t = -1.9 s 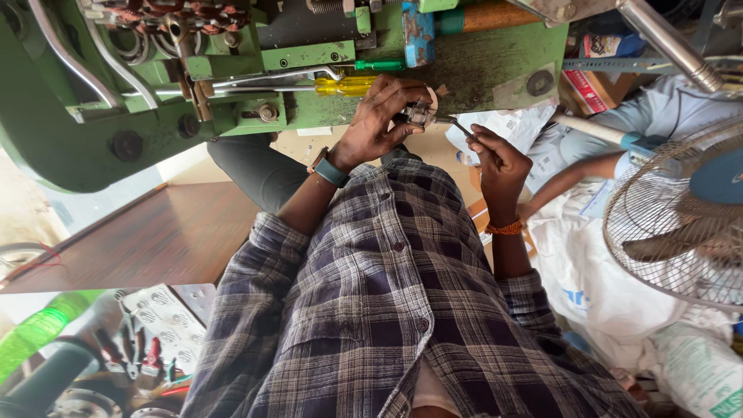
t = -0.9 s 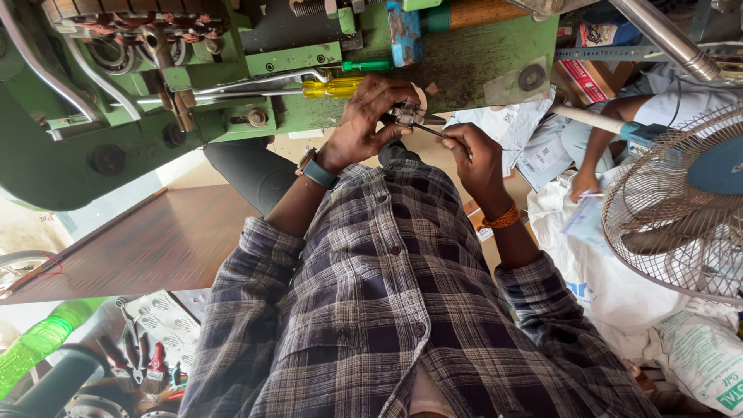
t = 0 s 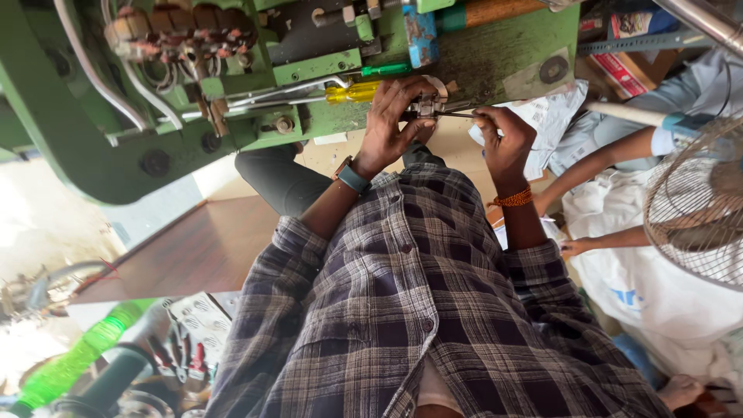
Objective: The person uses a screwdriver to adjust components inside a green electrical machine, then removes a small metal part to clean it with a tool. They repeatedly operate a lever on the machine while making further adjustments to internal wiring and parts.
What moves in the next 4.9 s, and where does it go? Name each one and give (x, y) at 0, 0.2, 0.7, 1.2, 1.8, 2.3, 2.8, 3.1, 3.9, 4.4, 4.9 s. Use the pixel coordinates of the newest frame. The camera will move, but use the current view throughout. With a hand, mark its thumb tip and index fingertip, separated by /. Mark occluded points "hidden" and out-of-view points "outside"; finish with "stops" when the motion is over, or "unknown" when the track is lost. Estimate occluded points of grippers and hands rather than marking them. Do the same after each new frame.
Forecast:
steel hex key: (457, 115) (465, 102) (458, 137) (451, 141) (449, 137) (444, 143) (444, 143) (456, 156) (492, 108) (475, 105) (479, 107)
metal winding head with guide plates: (427, 104) (429, 101) (433, 100) (432, 102) (431, 107) (427, 111) (422, 109) (433, 126) stops
left hand: (434, 125)/(428, 89) (436, 118)/(427, 83) (437, 117)/(427, 83) (436, 115)/(428, 83) (431, 120)/(424, 89) (429, 125)/(427, 93) (425, 123)/(421, 88) (439, 137)/(436, 101) (441, 145)/(439, 108) (441, 146)/(441, 111) (438, 150)/(440, 114)
right hand: (477, 114)/(478, 108) (501, 99)/(512, 86) (468, 117)/(463, 111) (455, 112)/(449, 111) (442, 158)/(455, 115) (423, 155)/(441, 142) (416, 147)/(444, 99) (429, 165)/(448, 126) (469, 110)/(482, 103) (460, 114)/(468, 108) (459, 116)/(471, 107)

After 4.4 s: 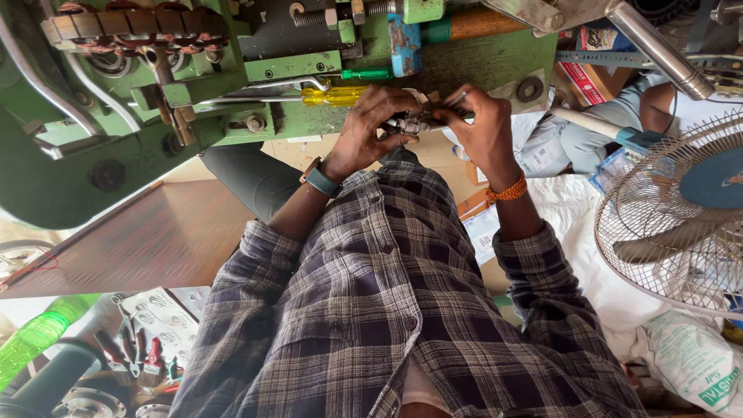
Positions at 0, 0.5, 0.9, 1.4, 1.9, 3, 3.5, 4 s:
steel hex key: (454, 101) (457, 104) (447, 116) (435, 97) (439, 90) (448, 53) hidden hidden
metal winding head with guide plates: (413, 121) (413, 122) (409, 123) (403, 120) (404, 119) (399, 94) (383, 126) (322, 124)
left hand: (418, 144)/(418, 107) (415, 147)/(417, 110) (416, 146)/(418, 107) (406, 141)/(414, 105) (411, 136)/(413, 100) (406, 108)/(394, 74) (358, 168)/(343, 124) (285, 145)/(311, 97)
right hand: (438, 110)/(447, 104) (437, 112)/(449, 103) (432, 115)/(443, 108) (439, 73)/(456, 100) (431, 58)/(465, 78) (481, 51)/(472, 51) (441, 93)/(401, 87) (344, 200)/(339, 106)

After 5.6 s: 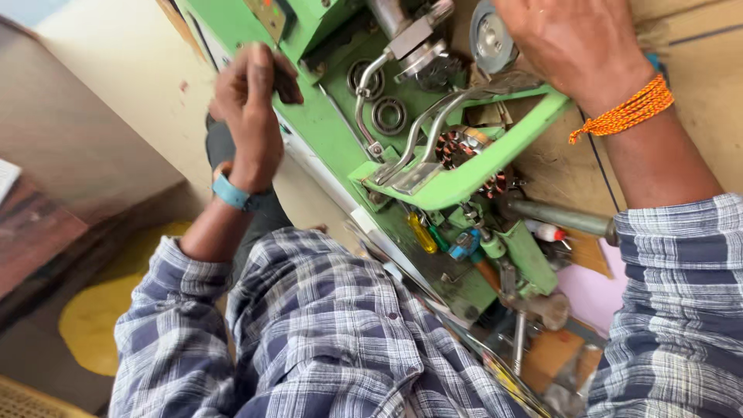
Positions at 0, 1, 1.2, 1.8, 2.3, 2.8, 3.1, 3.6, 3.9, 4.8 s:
metal winding head with guide plates: hidden (448, 100) (450, 97) (434, 67) (445, 72) (461, 92) (455, 105) (462, 104) (458, 97) (447, 90)
copper-wound stator: (474, 160) (474, 160) (474, 160) (514, 152) (503, 156) (494, 153) (496, 153) (503, 154) (501, 148) (496, 142)
steel lever handle: (519, 343) (519, 343) (519, 343) (519, 343) (519, 343) hidden hidden hidden hidden (547, 330)
left hand: (261, 57)/(289, 79) (432, 106)/(451, 107) (427, 114)/(439, 106) (422, 125)/(425, 111) (455, 137)/(448, 120) (459, 145)/(461, 105) (454, 145)/(458, 116) (455, 147)/(463, 131) (457, 134)/(459, 119) (445, 135)/(438, 113)

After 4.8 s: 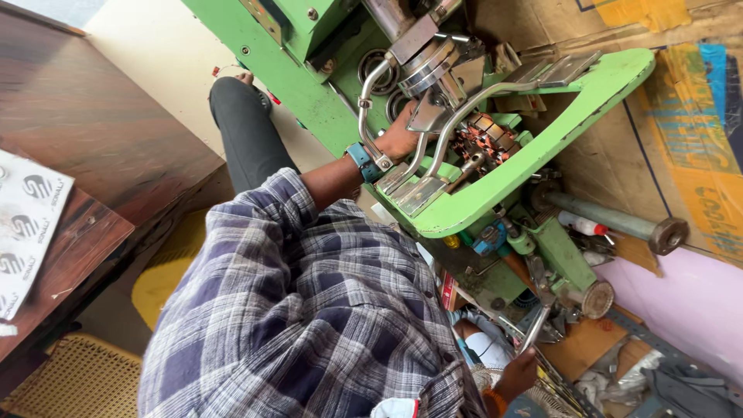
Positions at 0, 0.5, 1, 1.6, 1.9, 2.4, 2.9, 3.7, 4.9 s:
copper-wound stator: (484, 142) (484, 142) (484, 142) (480, 138) (483, 134) (476, 128) (475, 129) (482, 131) (491, 117)
steel lever handle: (533, 332) (507, 320) hidden hidden hidden hidden hidden hidden hidden
curved steel flyer arm: (371, 81) (371, 81) (370, 79) (378, 70) (384, 58) (383, 24) (394, 66) (362, 79) (406, 25)
left hand: (438, 136)/(432, 113) (444, 129)/(440, 123) (381, 181)/(392, 165) (370, 141)/(374, 140) (387, 123)/(410, 123) (453, 44)/(462, 21) (353, 128)/(354, 115) (393, 172)/(387, 157) (302, 134)/(281, 117)
right hand: (547, 339)/(528, 340) (513, 326)/(495, 326) (534, 157)/(540, 148) (483, 110)/(479, 100) (487, 101)/(474, 93) (485, 104)/(477, 97) (481, 106)/(472, 99) (484, 106)/(473, 95) (515, 112)/(499, 101)

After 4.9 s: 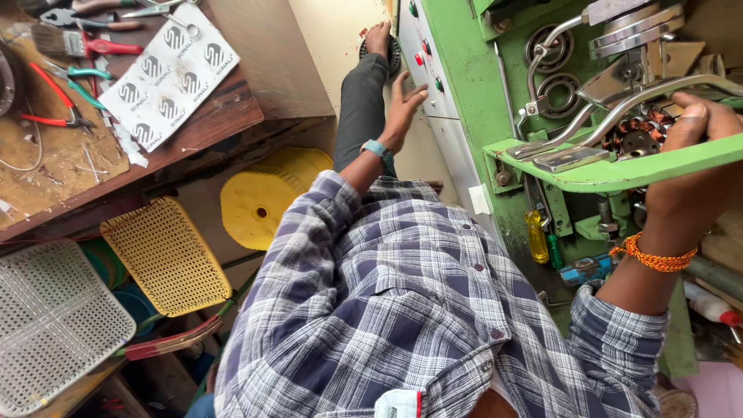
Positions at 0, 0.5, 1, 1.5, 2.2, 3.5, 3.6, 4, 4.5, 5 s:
copper-wound stator: (646, 135) (645, 133) (643, 131) (642, 130) (670, 110) (662, 137) (661, 140) (658, 142) (656, 126) (664, 113)
left hand: (424, 92)/(409, 70) (425, 99)/(412, 85) (276, 118)/(259, 105) (254, 132)/(216, 90) (264, 144)/(225, 108) (263, 136)/(221, 101) (264, 137)/(222, 102) (262, 134)/(222, 104) (262, 125)/(208, 91) (268, 125)/(210, 92)

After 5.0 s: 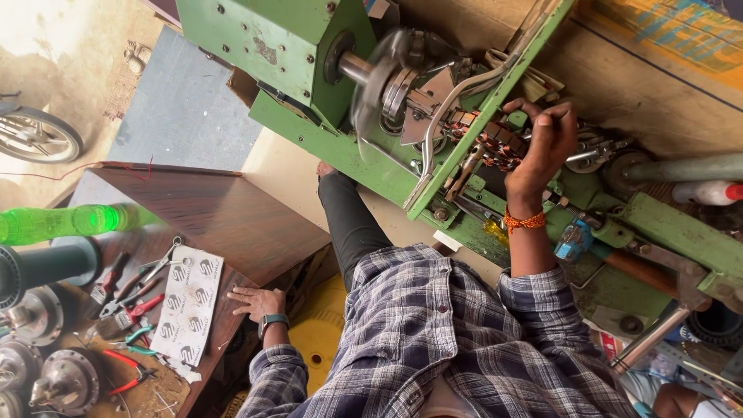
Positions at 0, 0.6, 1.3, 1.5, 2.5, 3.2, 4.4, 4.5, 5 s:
copper-wound stator: (490, 139) (493, 137) (513, 159) (510, 153) (500, 137) (499, 149) (492, 139) (500, 142) (505, 143)
right hand: (544, 115)/(540, 122) (543, 113)/(536, 107) (575, 142)/(560, 139) (572, 139)/(568, 138) (553, 108)/(541, 114) (545, 128)/(532, 128) (546, 114)/(537, 139) (544, 116)/(537, 139) (552, 115)/(539, 127)

